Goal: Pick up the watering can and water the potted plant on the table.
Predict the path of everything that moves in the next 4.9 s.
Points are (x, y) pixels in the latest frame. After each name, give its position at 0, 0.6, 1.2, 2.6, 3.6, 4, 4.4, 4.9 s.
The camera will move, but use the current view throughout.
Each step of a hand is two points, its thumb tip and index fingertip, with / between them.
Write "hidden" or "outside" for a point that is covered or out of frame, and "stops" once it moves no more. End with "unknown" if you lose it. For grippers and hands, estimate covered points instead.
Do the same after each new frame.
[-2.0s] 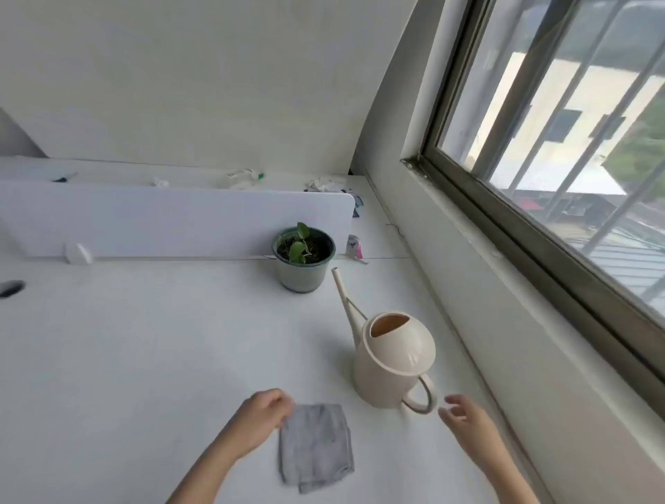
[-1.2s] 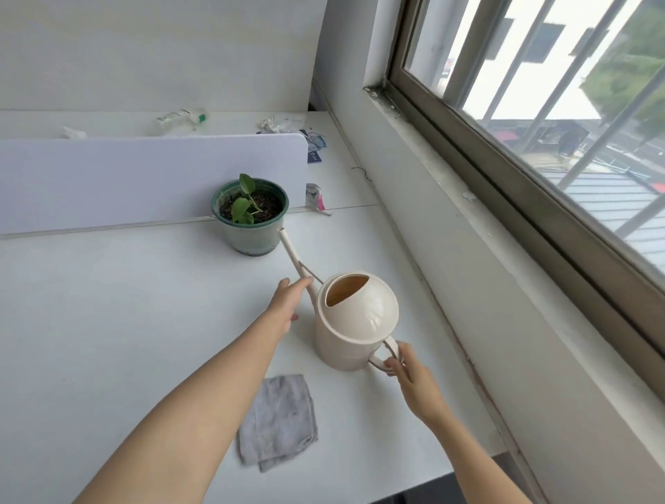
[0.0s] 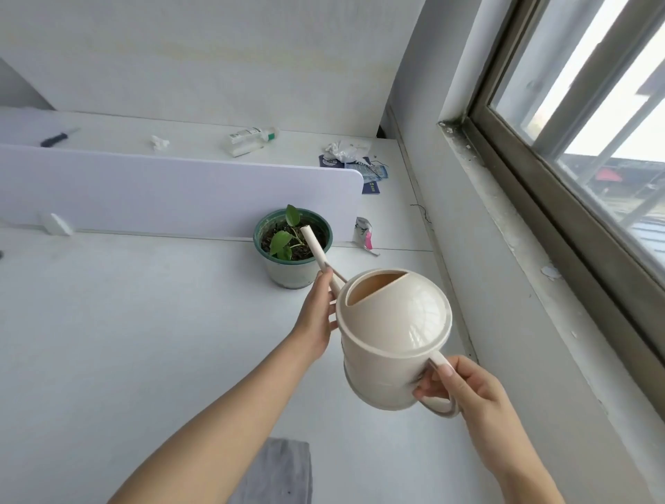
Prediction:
cream watering can: (393, 335) (393, 337) (398, 309) (366, 385) (353, 386) stops
left hand: (334, 267)/(350, 284) (330, 275)/(346, 288) (334, 248)/(349, 263) (285, 336)/(287, 326) (231, 349)/(241, 348) (250, 245)/(244, 227) (266, 237)/(248, 223) (258, 238)/(267, 234)
right hand: (445, 375)/(424, 383) (429, 351)/(411, 358) (419, 320)/(406, 331) (395, 427)/(401, 436) (409, 360)/(396, 336) (349, 275)/(347, 251) (327, 268)/(329, 241) (324, 263)/(314, 239)

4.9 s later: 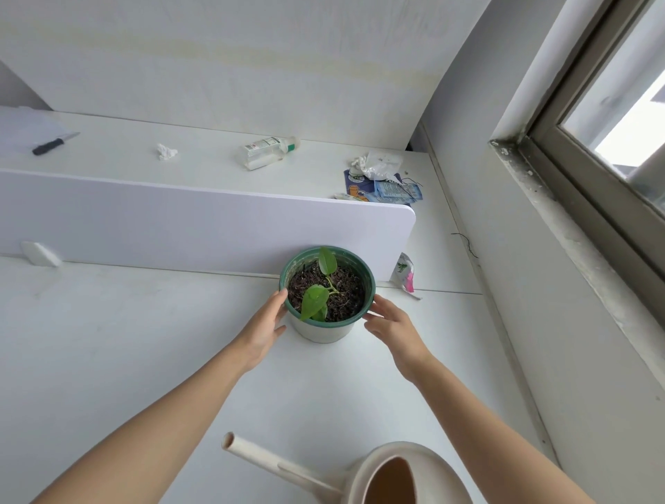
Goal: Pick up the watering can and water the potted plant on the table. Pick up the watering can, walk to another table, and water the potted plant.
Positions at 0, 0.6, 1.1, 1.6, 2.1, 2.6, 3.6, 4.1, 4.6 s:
cream watering can: (405, 479) (405, 479) (405, 479) (405, 479) (405, 479) (390, 479) outside outside hidden
left hand: (285, 289)/(294, 279) (291, 267)/(306, 262) (275, 268)/(286, 273) (225, 316)/(247, 323) (205, 464)/(249, 443) (288, 476)/(292, 475) outside unknown
right hand: (368, 326)/(356, 294) (364, 319)/(366, 294) (363, 295)/(381, 274) (395, 326)/(403, 295) outside outside outside outside unknown

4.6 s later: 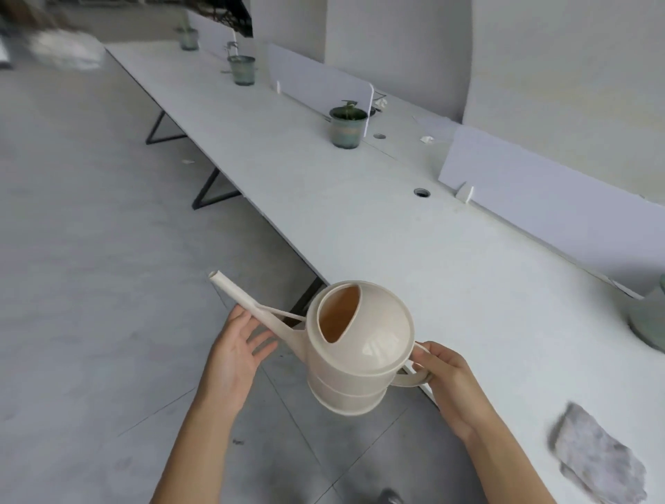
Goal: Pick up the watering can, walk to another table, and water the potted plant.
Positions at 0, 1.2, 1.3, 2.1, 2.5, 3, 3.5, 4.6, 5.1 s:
cream watering can: (356, 345) (203, 187) (195, 177) (197, 127) (237, 111) (269, 111) (285, 107) (309, 119) (311, 119)
left hand: (249, 305)/(262, 294) (125, 183)/(130, 182) (123, 169)/(128, 168) (156, 107)/(160, 106) (204, 96)/(209, 95) (257, 93)/(266, 94) (284, 90)/(297, 89) (325, 103)/(333, 111) (331, 106)/(337, 121)
right hand: (407, 350)/(406, 362) (230, 167)/(230, 174) (221, 162)/(219, 168) (217, 123)/(215, 126) (250, 109)/(245, 111) (273, 108)/(265, 106) (279, 102)/(282, 109) (304, 115)/(296, 115) (307, 112)/(298, 103)

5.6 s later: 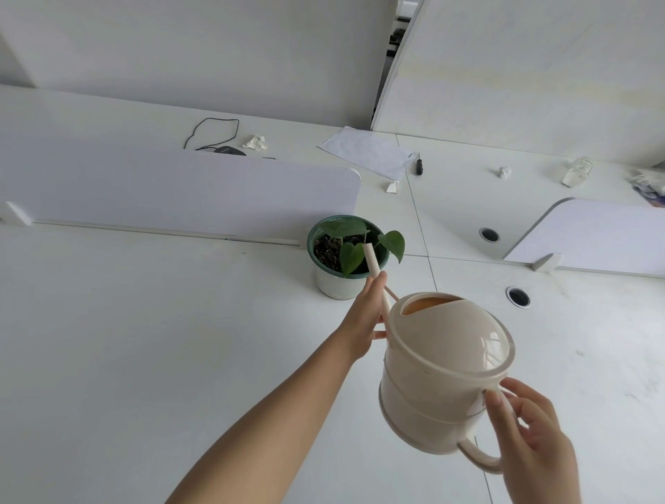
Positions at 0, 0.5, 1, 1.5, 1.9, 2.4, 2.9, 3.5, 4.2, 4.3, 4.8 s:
cream watering can: (444, 369) (416, 347) (446, 387) (418, 424) (364, 436) (320, 447) stops
green pot with broad heart-shaped leaves: (346, 257) (346, 257) (346, 257) (346, 257) (346, 257) (346, 257) (346, 257) (356, 255) (365, 257) stops
left hand: (386, 271)/(389, 275) (357, 255)/(367, 276) (384, 280)/(388, 283) (334, 340)/(343, 337) (252, 397)/(266, 393) (190, 438)/(205, 431) (262, 318)/(267, 314) (340, 245)/(317, 246) (354, 245)/(340, 249) (350, 250)/(333, 252) (342, 246)/(326, 240)
right hand: (488, 396)/(474, 414) (433, 356)/(436, 379) (467, 418)/(476, 461) (460, 468)/(461, 485) (423, 495)/(400, 486) (377, 486)/(373, 497) (397, 309)/(386, 307) (390, 267)/(381, 247) (408, 239)/(389, 243) (413, 232)/(394, 238) (402, 256)/(415, 257)

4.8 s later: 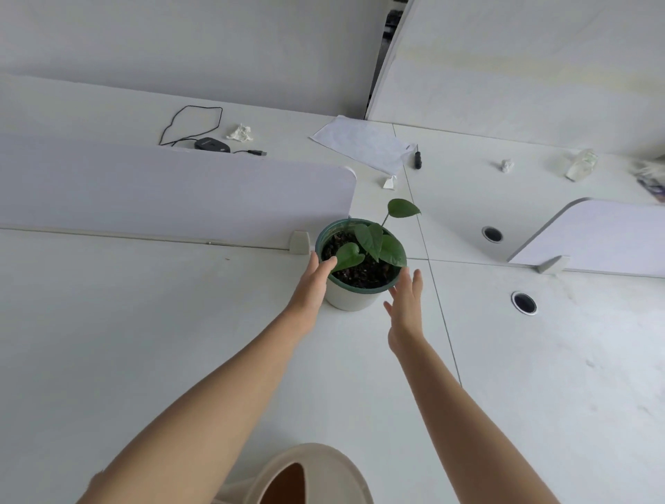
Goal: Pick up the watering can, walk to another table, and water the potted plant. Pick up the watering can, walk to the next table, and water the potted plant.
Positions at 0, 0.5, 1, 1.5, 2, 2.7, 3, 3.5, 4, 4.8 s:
cream watering can: (309, 478) (309, 478) (309, 478) (309, 478) (315, 476) outside outside hidden hidden hidden
left hand: (336, 257)/(318, 247) (223, 336)/(247, 326) outside (175, 474)/(181, 468) (180, 483)/(185, 491) outside unknown
right hand: (403, 267)/(416, 265) (430, 368)/(425, 345) outside outside outside outside outside unknown

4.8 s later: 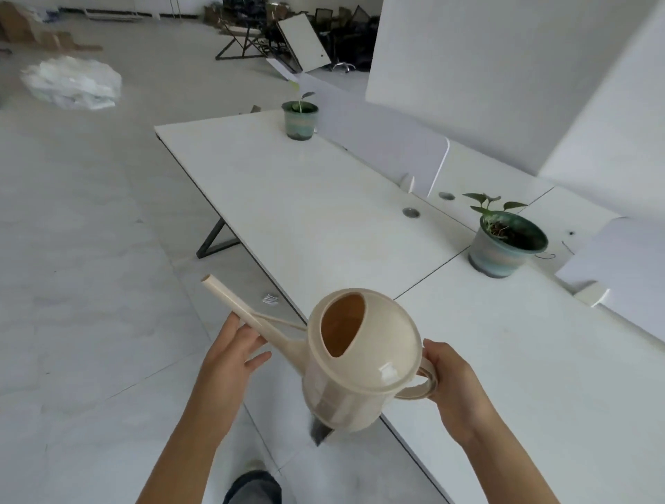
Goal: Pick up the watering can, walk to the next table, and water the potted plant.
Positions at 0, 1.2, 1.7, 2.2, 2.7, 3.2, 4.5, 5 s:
cream watering can: (361, 357) (462, 267) (503, 293) (504, 293) (530, 302) (540, 297) (492, 320) (433, 291)
left hand: (257, 321)/(252, 301) (431, 218)/(442, 207) (492, 236)/(499, 231) (508, 239)/(509, 238) (530, 250)/(532, 255) (543, 247)/(546, 252) (481, 253)/(485, 258) (399, 235)/(407, 234)
right hand: (416, 344)/(418, 372) (488, 289)/(472, 283) (516, 302)/(502, 299) (515, 298)/(503, 295) (547, 300)/(534, 298) (555, 289)/(543, 288) (507, 339)/(494, 327) (453, 305)/(441, 313)

